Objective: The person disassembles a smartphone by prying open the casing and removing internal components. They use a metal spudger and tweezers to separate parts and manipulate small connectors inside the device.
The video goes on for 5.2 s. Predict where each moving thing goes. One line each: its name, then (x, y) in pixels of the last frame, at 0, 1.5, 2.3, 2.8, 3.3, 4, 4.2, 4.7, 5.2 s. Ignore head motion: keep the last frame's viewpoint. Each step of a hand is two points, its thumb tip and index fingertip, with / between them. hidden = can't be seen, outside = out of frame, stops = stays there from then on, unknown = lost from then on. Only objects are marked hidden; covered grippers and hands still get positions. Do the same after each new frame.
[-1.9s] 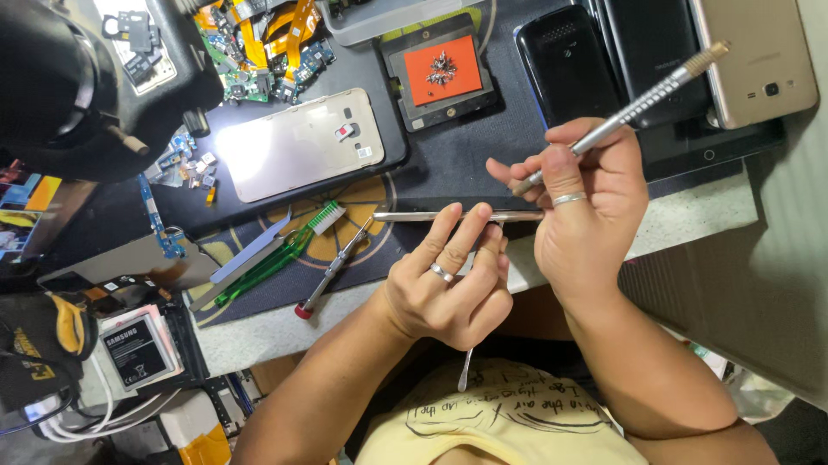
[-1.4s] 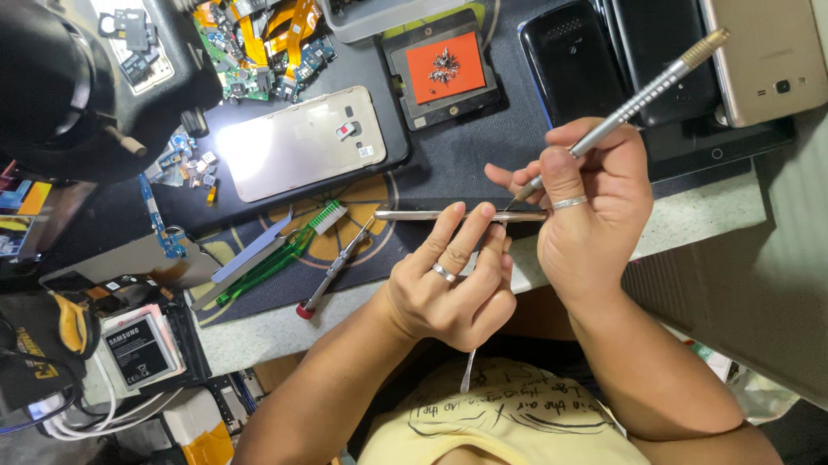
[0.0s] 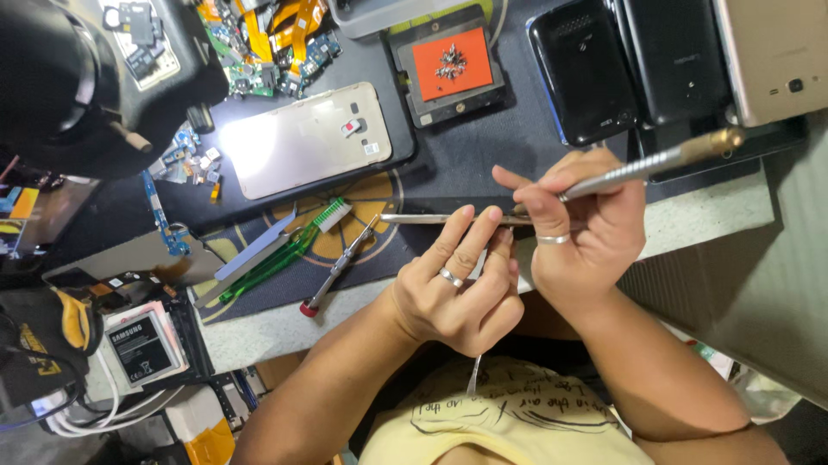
silver craft knife with brass end: (627, 171) (633, 168) (630, 175) (634, 177) (640, 172) (595, 102) (567, 103) (632, 175) (608, 109)
thin metal spudger: (486, 319) (472, 314) (466, 315) (465, 312) (469, 314) (471, 315) (473, 315) (469, 315) (466, 312)
left hand: (505, 257)/(487, 278) (499, 255)/(476, 272) (494, 255)/(471, 274) (488, 253)/(471, 273) (497, 247)/(474, 269) (490, 247)/(474, 274) (492, 248)/(472, 275) (489, 249)/(474, 270) (495, 242)/(474, 264)
right hand: (533, 186)/(557, 181) (534, 183)/(563, 175) (536, 184)/(561, 174) (541, 184)/(565, 174) (550, 183)/(575, 170) (536, 134)/(549, 128) (520, 137)/(535, 131) (538, 191)/(564, 174) (566, 135)/(569, 129)

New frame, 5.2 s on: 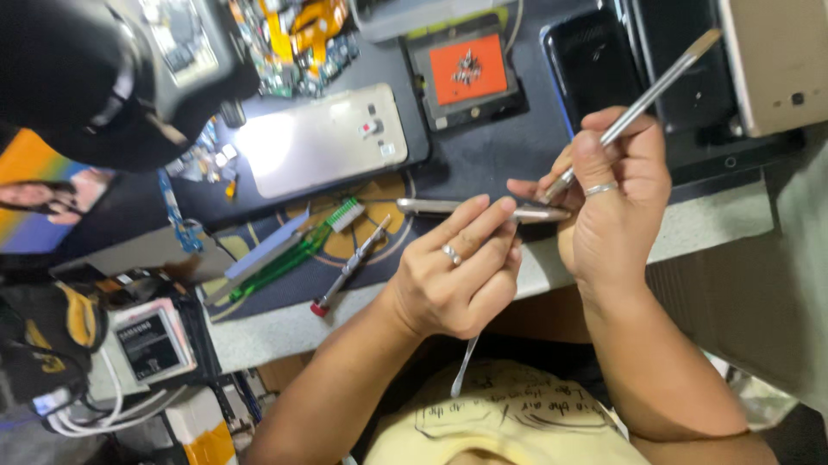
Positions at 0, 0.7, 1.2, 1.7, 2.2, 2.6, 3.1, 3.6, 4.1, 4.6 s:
silver craft knife with brass end: (629, 116) (641, 141) (544, 178) (523, 171) (572, 203) (577, 200) (580, 207) (580, 193) (587, 182) (574, 178)
thin metal spudger: (484, 313) (487, 310) (490, 315) (494, 310) (466, 304) (416, 276) (447, 203) (452, 287) (487, 283) (490, 286)
left hand: (515, 243)/(493, 265) (520, 240)/(493, 265) (521, 242)/(499, 262) (518, 237)/(494, 264) (495, 253)/(504, 244) (504, 257)/(494, 242) (509, 217)/(499, 201) (514, 246)/(507, 243) (516, 238)/(496, 247) (509, 239)/(498, 248)
right hand: (587, 140)/(589, 135) (579, 165)/(573, 158) (545, 206)/(535, 195) (553, 190)/(534, 178) (517, 220)/(528, 193) (522, 213)/(530, 195) (520, 215)/(532, 195) (527, 203)/(536, 179) (528, 197)/(543, 171) (522, 198)/(532, 179)

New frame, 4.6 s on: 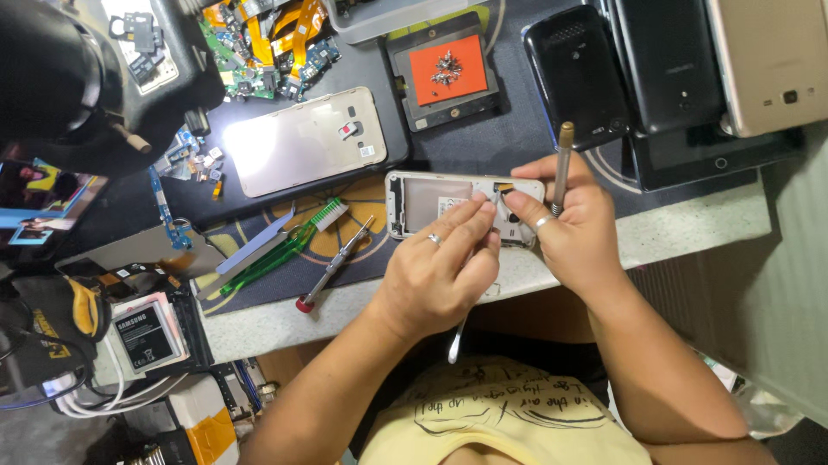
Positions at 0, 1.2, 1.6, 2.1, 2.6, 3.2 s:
thin metal spudger: (474, 284) (467, 283) (469, 283) (473, 284) (452, 283) (461, 274)
left hand: (492, 237)/(481, 246) (490, 225)/(474, 244) (489, 225)/(477, 241) (490, 225)/(478, 238) (481, 224)/(472, 230) (477, 220)/(475, 223)
right hand: (510, 196)/(519, 177) (505, 195)/(521, 175) (502, 196)/(520, 178) (499, 197)/(515, 175) (499, 194)/(500, 177) (499, 197)/(500, 177)

